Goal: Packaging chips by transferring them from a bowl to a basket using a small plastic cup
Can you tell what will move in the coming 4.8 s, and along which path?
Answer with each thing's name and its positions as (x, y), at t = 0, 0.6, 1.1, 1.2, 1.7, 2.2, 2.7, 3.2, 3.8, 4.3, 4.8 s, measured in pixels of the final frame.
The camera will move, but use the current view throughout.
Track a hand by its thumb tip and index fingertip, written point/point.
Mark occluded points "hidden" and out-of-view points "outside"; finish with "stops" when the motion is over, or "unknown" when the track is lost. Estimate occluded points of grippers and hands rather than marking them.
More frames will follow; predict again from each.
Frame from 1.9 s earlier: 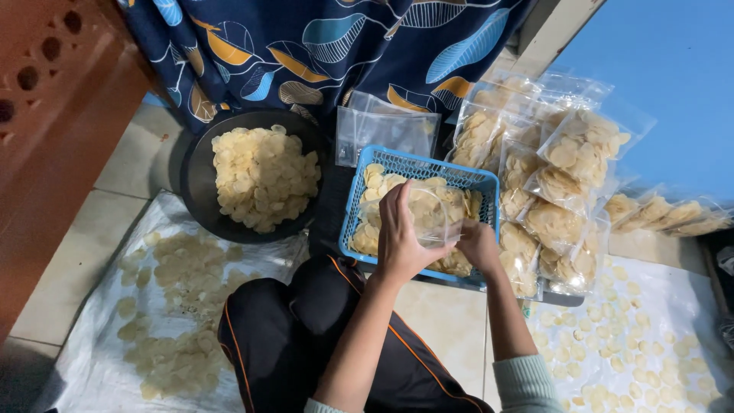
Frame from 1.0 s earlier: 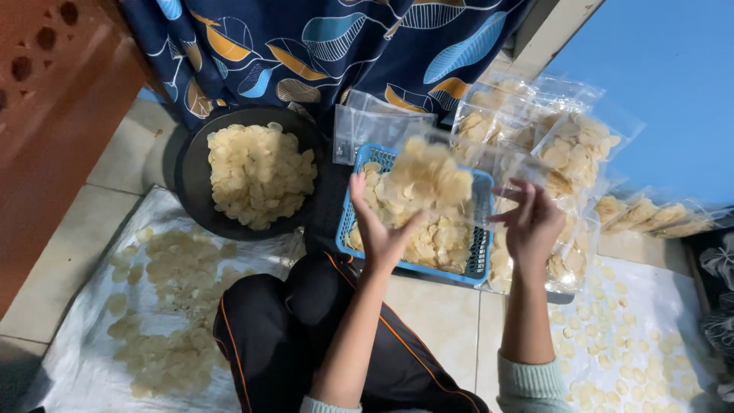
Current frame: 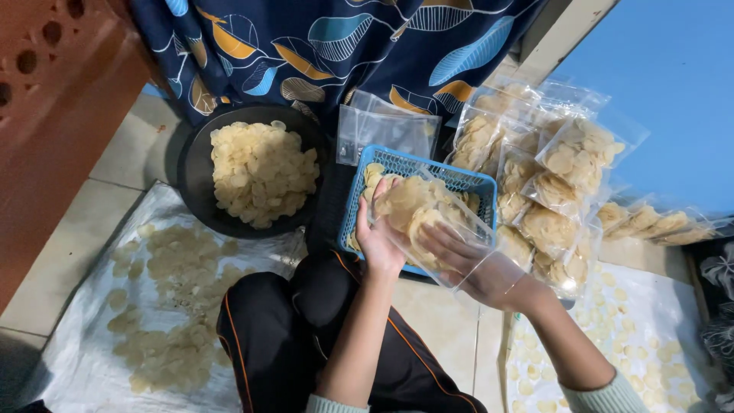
clear plastic bag of chips: (424, 220) (416, 219) (413, 217) (412, 216) (415, 218) (413, 218) (412, 217) (412, 217) (413, 217) (404, 214) (404, 215)
left hand: (357, 196)/(380, 180) (358, 195)/(372, 184) (352, 192)/(369, 188) (352, 198)/(364, 187) (369, 190)/(381, 190) (368, 191)/(380, 188) (368, 193)/(378, 185) (366, 192)/(386, 192) (365, 187)/(381, 182) (343, 191)/(368, 184) (343, 183)/(369, 183)
right hand: (442, 270)/(419, 235) (407, 249)/(392, 212) (425, 262)/(407, 231) (441, 269)/(420, 249) (428, 260)/(422, 211) (424, 257)/(429, 234) (415, 255)/(404, 215) (412, 248)/(410, 204) (407, 259)/(395, 239) (420, 270)/(393, 247) (421, 263)/(397, 245)

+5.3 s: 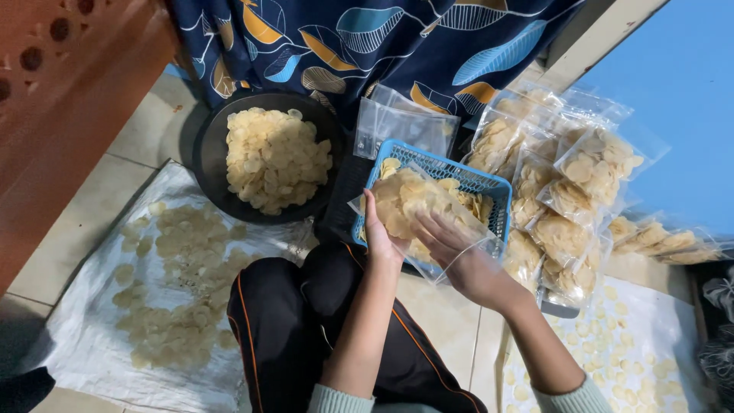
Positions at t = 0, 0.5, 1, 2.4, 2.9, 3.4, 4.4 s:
clear plastic bag of chips: (420, 213) (426, 213) (421, 215) (409, 197) (401, 194) (407, 194) (422, 205)
left hand: (363, 183)/(388, 184) (364, 181)/(387, 183) (367, 182)/(391, 183) (452, 236)/(381, 163) (444, 221)/(377, 162) (453, 223)/(384, 157) (460, 241)/(398, 160)
right hand: (434, 254)/(412, 228) (432, 254)/(403, 243) (428, 245)/(414, 222) (447, 239)/(449, 230) (410, 228)/(414, 207) (438, 253)/(447, 240) (426, 196)/(428, 195)

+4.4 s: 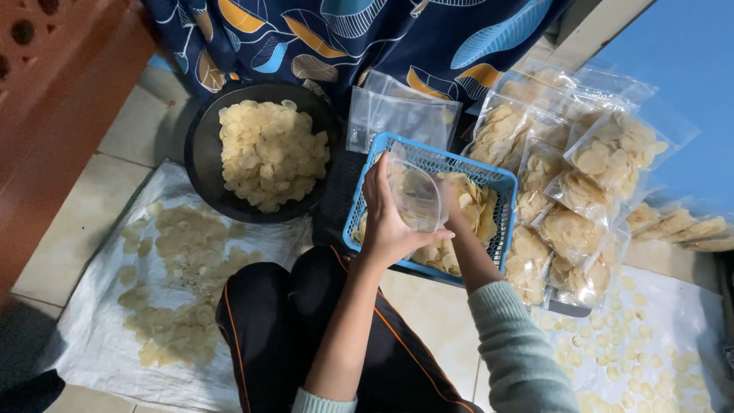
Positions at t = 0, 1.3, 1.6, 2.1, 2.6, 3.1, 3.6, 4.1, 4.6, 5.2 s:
clear plastic bag of chips: (413, 197) (423, 196) (426, 199) (429, 199) (431, 199) (430, 201) (428, 198) (424, 199) (428, 200) (431, 200)
left hand: (454, 234)/(387, 151) (441, 226)/(403, 157) (444, 227)/(408, 158) (446, 228)/(409, 160) (448, 229)/(410, 160) (445, 232)/(412, 161) (447, 229)/(412, 160) (446, 229)/(409, 161) (447, 230)/(409, 161) (443, 234)/(414, 164)
right hand: (429, 186)/(431, 185) (503, 187)/(497, 183) (457, 252)/(457, 235) (444, 210)/(446, 189) (468, 209)/(466, 209) (458, 172)/(476, 158) (489, 190)/(490, 186) (468, 211)/(468, 209) (442, 210)/(443, 199) (463, 182)/(467, 163)

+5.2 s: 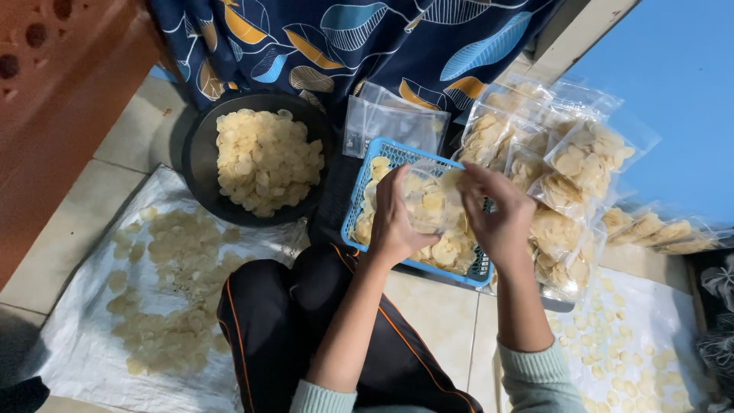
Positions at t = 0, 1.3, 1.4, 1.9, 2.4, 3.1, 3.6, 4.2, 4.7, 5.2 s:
right hand: (457, 182)/(460, 164) (430, 195)/(428, 201) (435, 186)/(426, 193) (476, 163)/(490, 155) (488, 165)/(481, 171) (433, 212)/(443, 206) (442, 232)/(447, 216) (439, 193)/(449, 170) (437, 221)/(440, 203) (449, 208)/(447, 202)

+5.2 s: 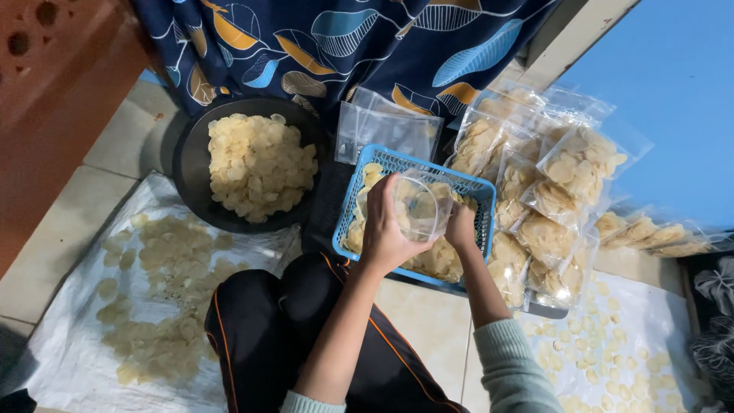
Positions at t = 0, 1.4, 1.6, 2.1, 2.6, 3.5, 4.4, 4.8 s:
right hand: (445, 214)/(444, 207) (462, 204)/(462, 199) (448, 240)/(450, 227) (465, 220)/(462, 217) (441, 243)/(449, 221) (448, 199)/(449, 185) (456, 224)/(456, 225) (449, 230)/(452, 217)

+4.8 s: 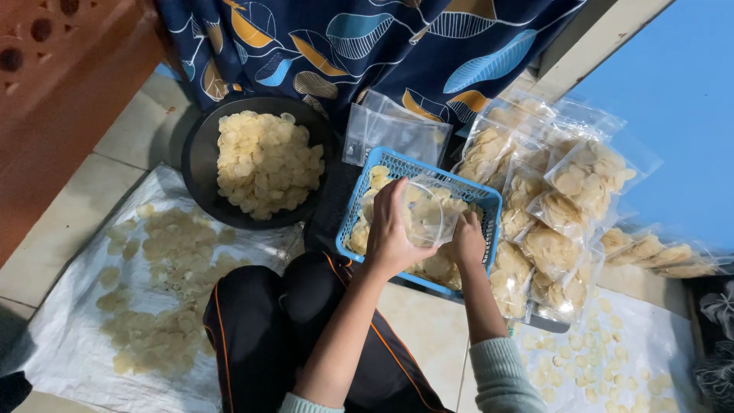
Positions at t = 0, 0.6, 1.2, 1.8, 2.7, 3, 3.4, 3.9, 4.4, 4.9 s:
pale yellow chip: hidden hidden hidden hidden (456, 213) (478, 195) hidden hidden hidden hidden
right hand: (452, 238)/(456, 225) (456, 223)/(455, 224) (460, 217)/(461, 219) (440, 251)/(445, 232) (455, 220)/(454, 227) (483, 207)/(484, 211) (487, 189)/(484, 187) (443, 217)/(444, 210) (432, 203)/(427, 203) (454, 210)/(454, 211)

